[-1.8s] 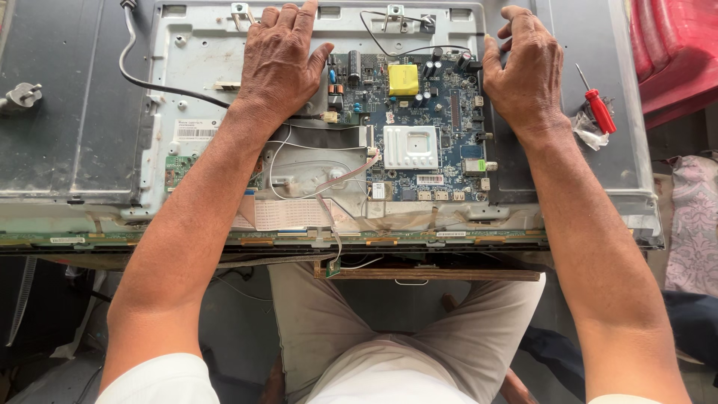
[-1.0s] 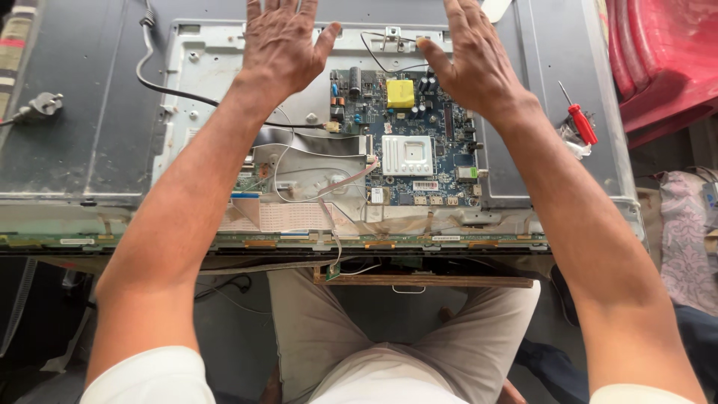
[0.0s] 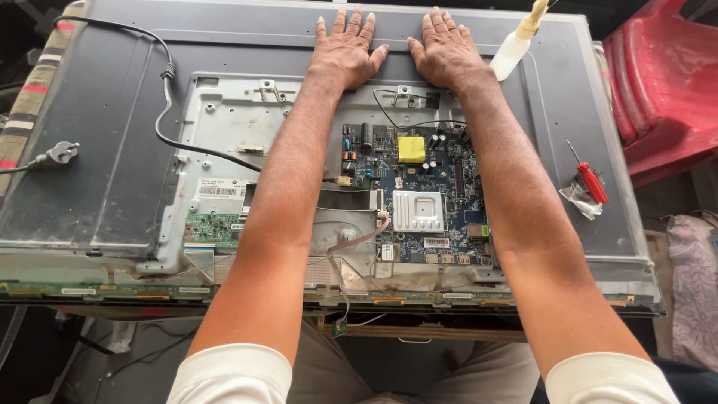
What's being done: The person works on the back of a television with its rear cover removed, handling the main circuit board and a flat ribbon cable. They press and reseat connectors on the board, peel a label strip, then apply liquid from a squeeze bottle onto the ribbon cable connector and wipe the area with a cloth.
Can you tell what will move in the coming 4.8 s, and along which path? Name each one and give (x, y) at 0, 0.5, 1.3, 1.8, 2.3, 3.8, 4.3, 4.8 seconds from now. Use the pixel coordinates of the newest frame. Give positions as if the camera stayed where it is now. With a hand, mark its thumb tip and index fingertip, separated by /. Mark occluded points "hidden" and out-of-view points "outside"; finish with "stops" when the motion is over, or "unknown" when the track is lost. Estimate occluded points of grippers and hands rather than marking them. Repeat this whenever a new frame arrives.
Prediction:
left hand: (395, 40)/outside (409, 37)/outside (413, 40)/(401, 6) (393, 47)/(386, 18) (392, 31)/outside (371, 49)/(362, 17) stops
right hand: (405, 34)/(424, 1) (421, 32)/(437, 1) (429, 34)/(446, 6) (422, 38)/(437, 8) (409, 22)/outside unknown

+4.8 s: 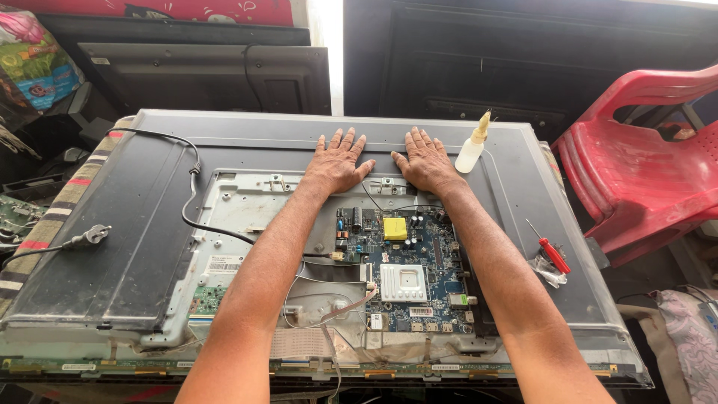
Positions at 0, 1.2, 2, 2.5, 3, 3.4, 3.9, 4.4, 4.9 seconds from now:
left hand: (379, 159)/(370, 132) (357, 221)/(350, 190) (358, 224)/(349, 193) (352, 226)/(345, 195) (350, 227)/(340, 195) (345, 226)/(335, 195) (342, 229)/(333, 197) (341, 234)/(332, 201) (337, 239)/(329, 205)
right hand: (393, 152)/(405, 133) (436, 202)/(451, 180) (436, 208)/(450, 185) (431, 210)/(446, 187) (429, 210)/(444, 187) (424, 209)/(440, 185) (422, 213)/(438, 188) (423, 216)/(437, 192) (420, 220)/(435, 194)

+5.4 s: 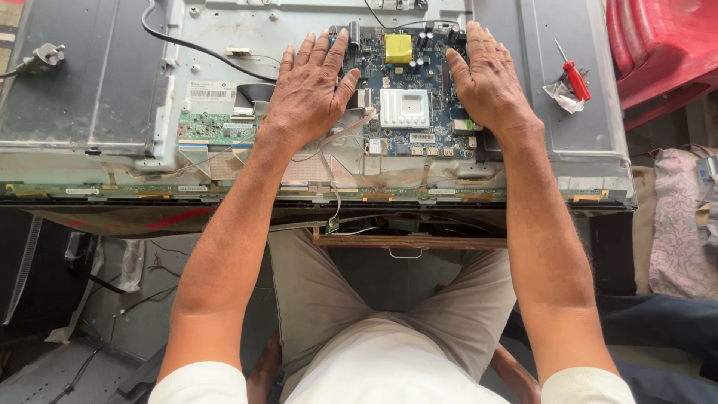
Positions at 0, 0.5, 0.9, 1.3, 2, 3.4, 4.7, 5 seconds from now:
right hand: (454, 55)/(474, 24) (449, 54)/(471, 25) (446, 56)/(468, 26) (445, 57)/(465, 27) (444, 56)/(465, 26) (438, 54)/(446, 34) (423, 45)/(445, 16) (421, 43)/(442, 15)

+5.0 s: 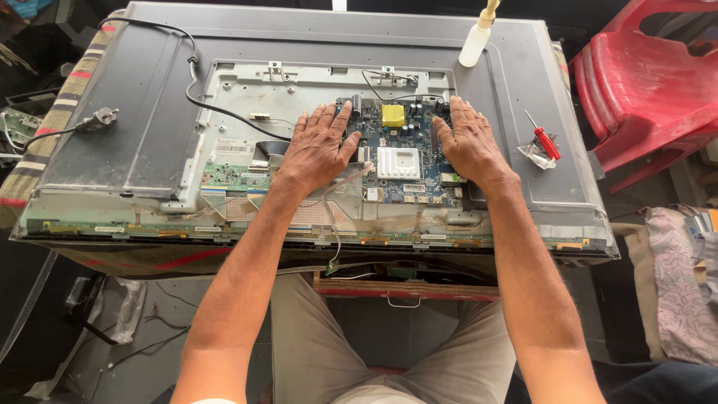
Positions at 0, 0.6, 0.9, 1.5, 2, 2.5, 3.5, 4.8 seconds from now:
wooden drawer with red front and metal handle: (409, 287) (409, 287) (409, 287) (409, 287) (409, 287) (409, 287) (414, 255) (409, 274)
left hand: (356, 137)/(347, 105) (356, 134)/(346, 104) (356, 132)/(346, 102) (358, 127)/(342, 82) (361, 115)/(343, 66) (322, 113)/(309, 96) (377, 260)/(368, 244) (347, 231)/(352, 223)

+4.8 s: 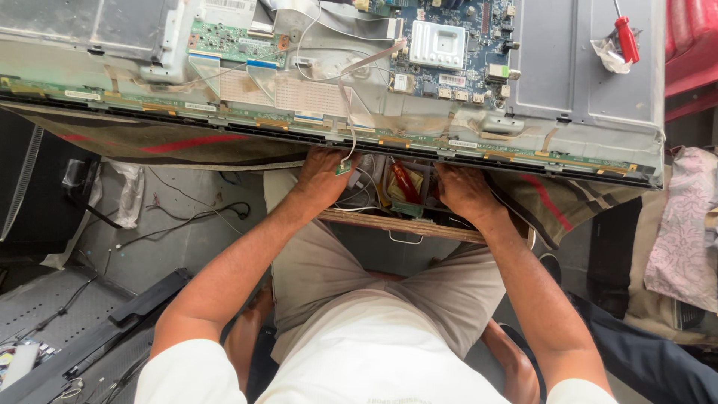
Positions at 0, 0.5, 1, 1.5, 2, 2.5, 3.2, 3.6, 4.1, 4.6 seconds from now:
wooden drawer with red front and metal handle: (413, 222) (425, 213) (449, 213) stops
white flat ribbon cable with blue ends: (314, 97) (314, 97) (314, 97) (314, 97) (314, 45) (314, 57) (339, 63) (366, 64) (378, 69) (379, 73)
left hand: (350, 165)/(356, 156) (363, 192)/(357, 185) (309, 99)/(297, 88) (338, 77)/(305, 55) (326, 71)/(310, 75) (330, 91)/(323, 80) (349, 102)/(342, 90) (376, 95)/(375, 100) (386, 97)/(386, 105) (385, 99)/(387, 98)
right hand: (443, 184)/(436, 157) (426, 181)/(428, 176) (385, 139)/(388, 133) (363, 63)/(353, 40) (359, 66)/(352, 41) (359, 62)/(353, 50) (408, 78)/(397, 63) (426, 121)/(429, 101) (446, 100)/(452, 98) (438, 136)/(430, 116)

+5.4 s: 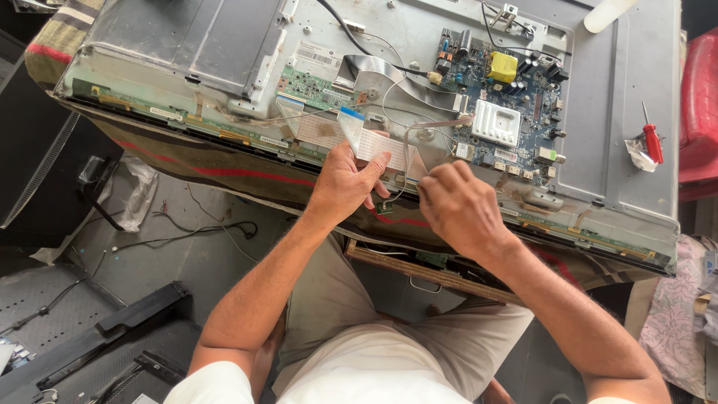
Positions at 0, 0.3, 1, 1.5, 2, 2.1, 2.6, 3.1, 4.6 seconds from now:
white flat ribbon cable with blue ends: (385, 149) (384, 150) (380, 150) (376, 149) (370, 150) (370, 149) (366, 151) (362, 150) (342, 135)
left hand: (387, 156)/(389, 139) (386, 156)/(388, 141) (386, 158)/(387, 139) (384, 157)/(375, 135) (401, 193)/(398, 182) (406, 190)/(407, 182) (390, 189)/(394, 180) (391, 187)/(392, 178) (376, 161)/(401, 135)
right hand: (422, 193)/(425, 183) (425, 192)/(429, 183) (421, 191)/(424, 180) (425, 198)/(429, 187) (436, 204)/(440, 187) (426, 199)/(432, 182) (428, 198)/(429, 189) (412, 195)/(416, 184) (399, 177)/(404, 148)

